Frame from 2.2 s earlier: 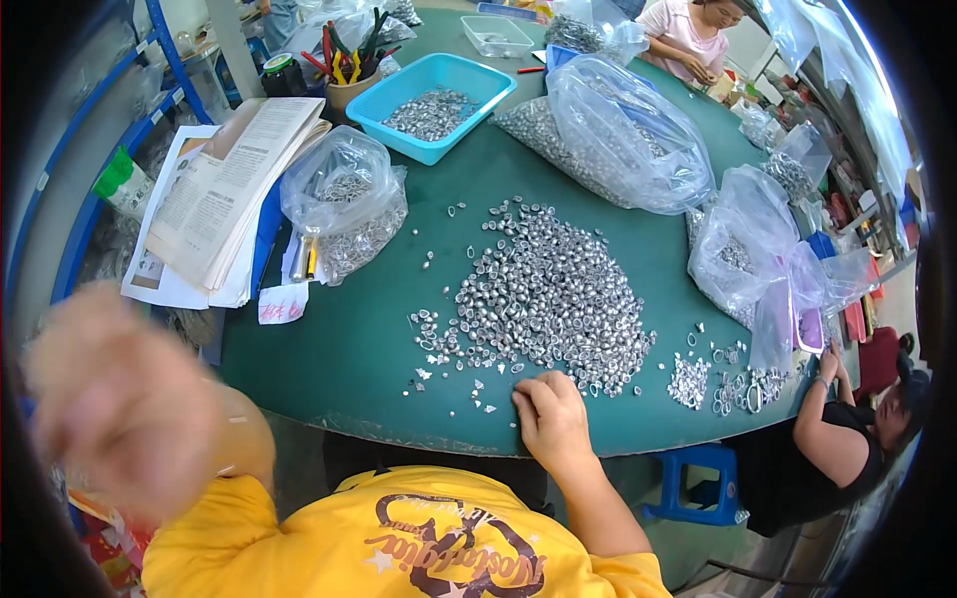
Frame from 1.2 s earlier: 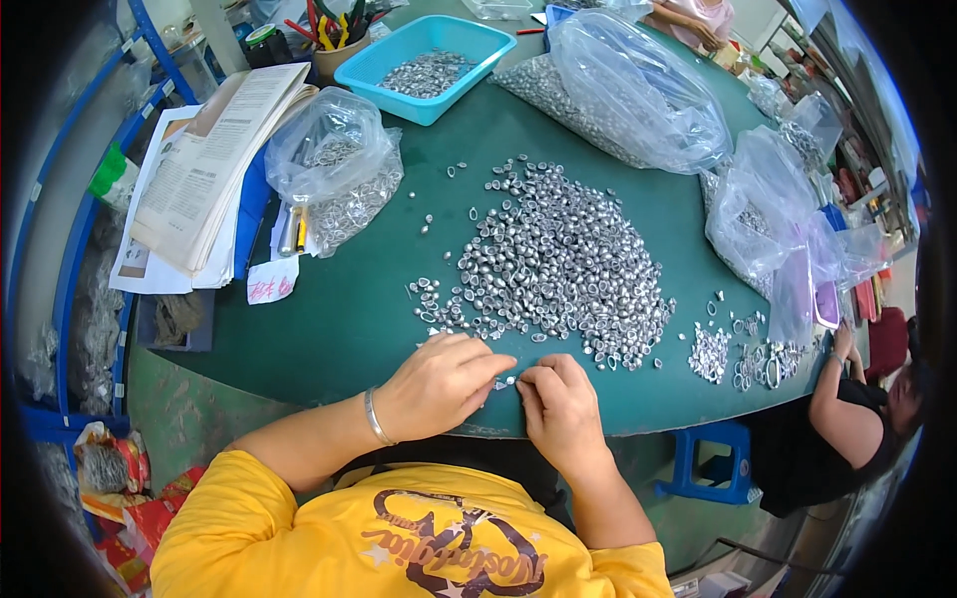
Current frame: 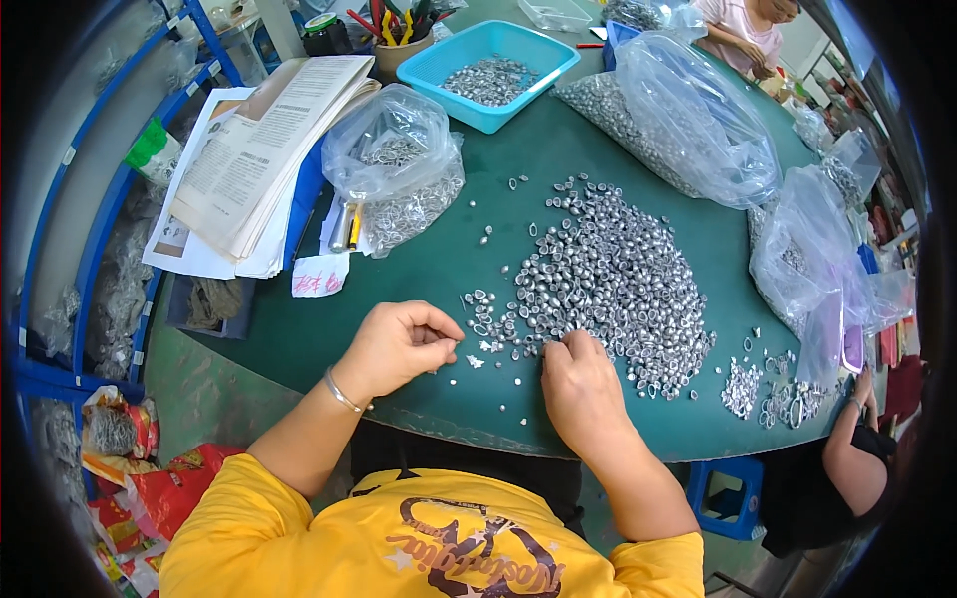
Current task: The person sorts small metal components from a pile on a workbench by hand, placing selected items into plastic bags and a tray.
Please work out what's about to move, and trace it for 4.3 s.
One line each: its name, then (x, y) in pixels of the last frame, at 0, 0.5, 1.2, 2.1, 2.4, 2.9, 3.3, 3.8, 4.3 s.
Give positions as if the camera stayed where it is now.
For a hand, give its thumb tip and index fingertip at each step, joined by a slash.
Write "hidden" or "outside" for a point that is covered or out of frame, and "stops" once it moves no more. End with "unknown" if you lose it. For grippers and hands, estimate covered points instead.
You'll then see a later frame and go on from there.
few small silver metal bits: hidden hidden (406, 320) (490, 355) (518, 366) hidden hidden hidden hidden
left hand: (452, 346)/(459, 340) (479, 368)/(479, 352) (398, 306)/(401, 306) (438, 359)/(440, 356) (519, 331)/(528, 322) (521, 333)/(529, 327) (519, 338)/(529, 329) (521, 336)/(530, 331) (618, 427)/(635, 452)
right hand: (561, 368)/(557, 360) (524, 365)/(521, 353) (558, 352)/(557, 345) (566, 354)/(558, 358) (540, 327)/(515, 344) (762, 369)/(752, 365) (720, 382)/(722, 373) (698, 398)/(702, 397) (663, 426)/(662, 417)

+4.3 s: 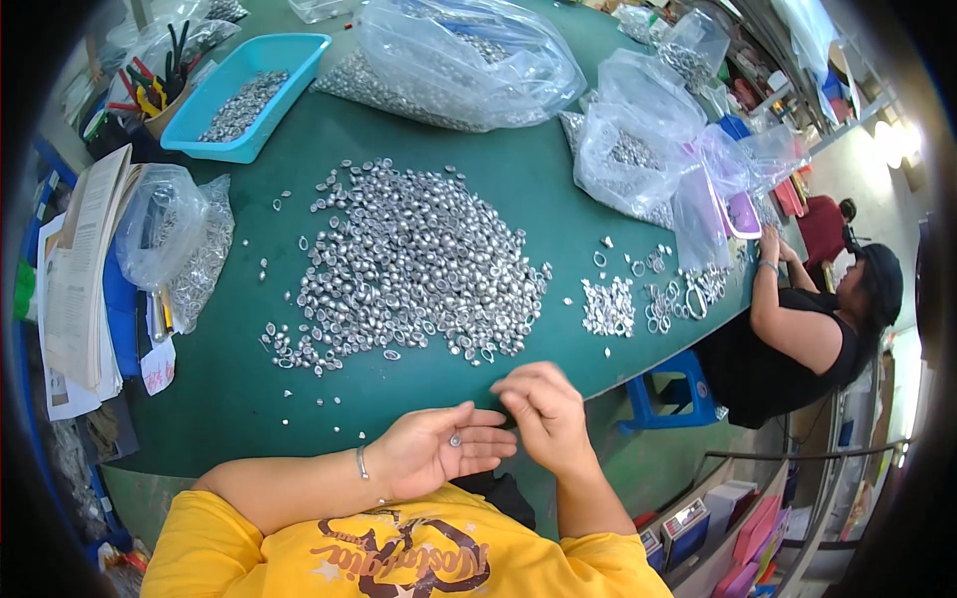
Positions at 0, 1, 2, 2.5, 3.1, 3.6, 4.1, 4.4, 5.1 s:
handful of silver oval metal caps: hidden (509, 329) (512, 341) (513, 347) (530, 349) (542, 350) (538, 355) (535, 358) (529, 366)
left hand: (469, 404)/(504, 419) (489, 430)/(512, 429) unknown
right hand: (520, 385)/(514, 377) (512, 334)/(514, 323) (531, 333)/(524, 337) (525, 349)/(514, 338) (516, 334)/(518, 325) (553, 342)/(543, 339) (512, 399)/(523, 391) (497, 360)/(497, 353) (524, 342)/(513, 344)

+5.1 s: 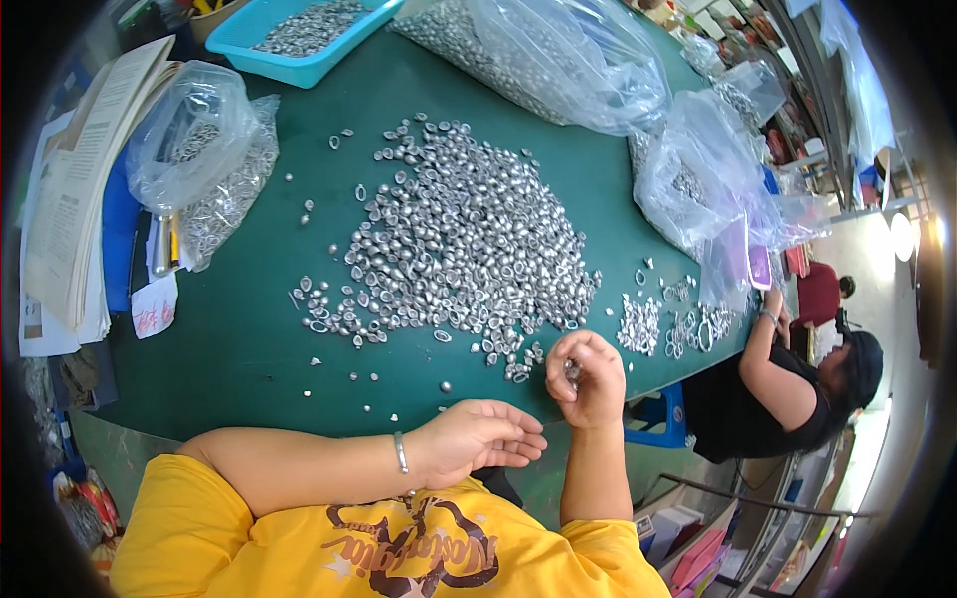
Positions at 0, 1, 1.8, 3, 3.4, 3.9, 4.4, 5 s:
handful of silver oval metal caps: (573, 371) hidden hidden hidden (507, 339) (531, 338) (561, 337) (549, 318)
right hand: (572, 347)/(561, 347) (513, 334)/(512, 326) (504, 349)/(503, 339) (519, 339)/(517, 330) (513, 340)/(513, 331) (487, 329)/(486, 320) (567, 303)/(553, 316) (475, 298)/(474, 289)

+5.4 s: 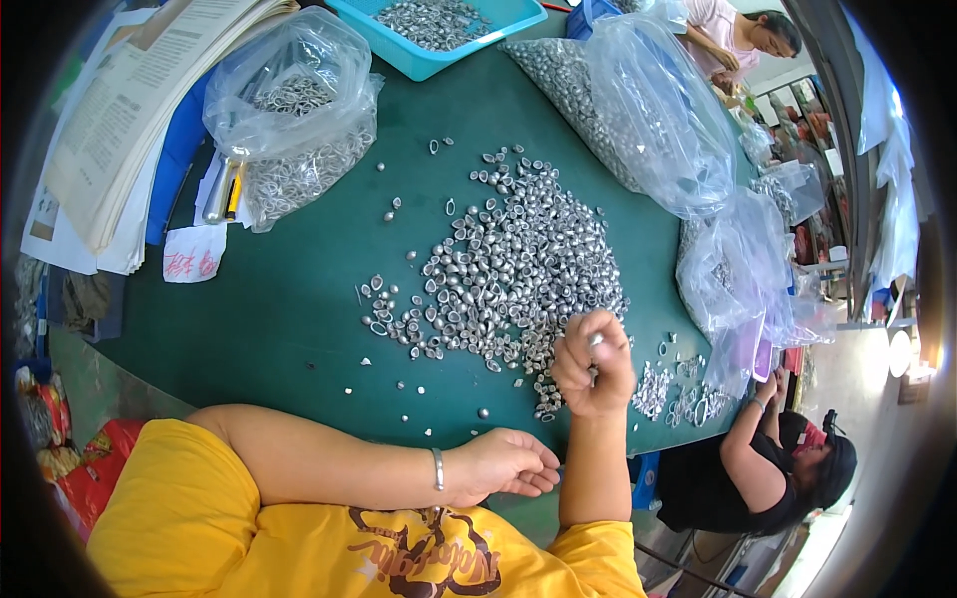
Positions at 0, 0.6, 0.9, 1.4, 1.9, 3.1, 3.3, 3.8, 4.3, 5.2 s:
handful of silver oval metal caps: (594, 359) (564, 342) (550, 335) (616, 220) (661, 122) hidden hidden hidden hidden hidden
left hand: (542, 461)/(554, 465) (541, 459)/(554, 463) (540, 440)/(557, 445) (510, 330)/(540, 333) (677, 106)/(674, 104) (446, 224)/(448, 214) (439, 227)/(446, 218) (461, 268)/(472, 229) (469, 274)/(484, 244) (449, 267)/(454, 261)
right hand: (600, 342)/(590, 329) (520, 320)/(518, 311) (556, 328)/(544, 321) (517, 378)/(512, 368) (602, 306)/(611, 295) (576, 292)/(578, 278) (573, 296)/(574, 284) (568, 299)/(567, 289) (559, 301)/(557, 294) (551, 303)/(546, 295)

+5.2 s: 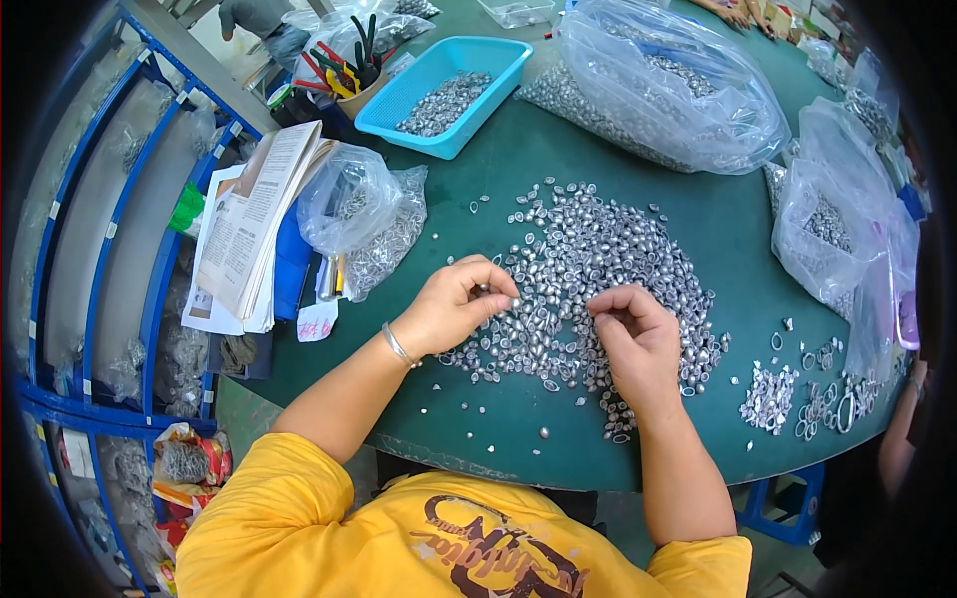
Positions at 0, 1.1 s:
silver oval metal cap: (516, 302) (525, 335)
left hand: (506, 302)/(509, 296) (517, 331)/(525, 323)
right hand: (603, 316)/(593, 308) (558, 341)/(557, 321)

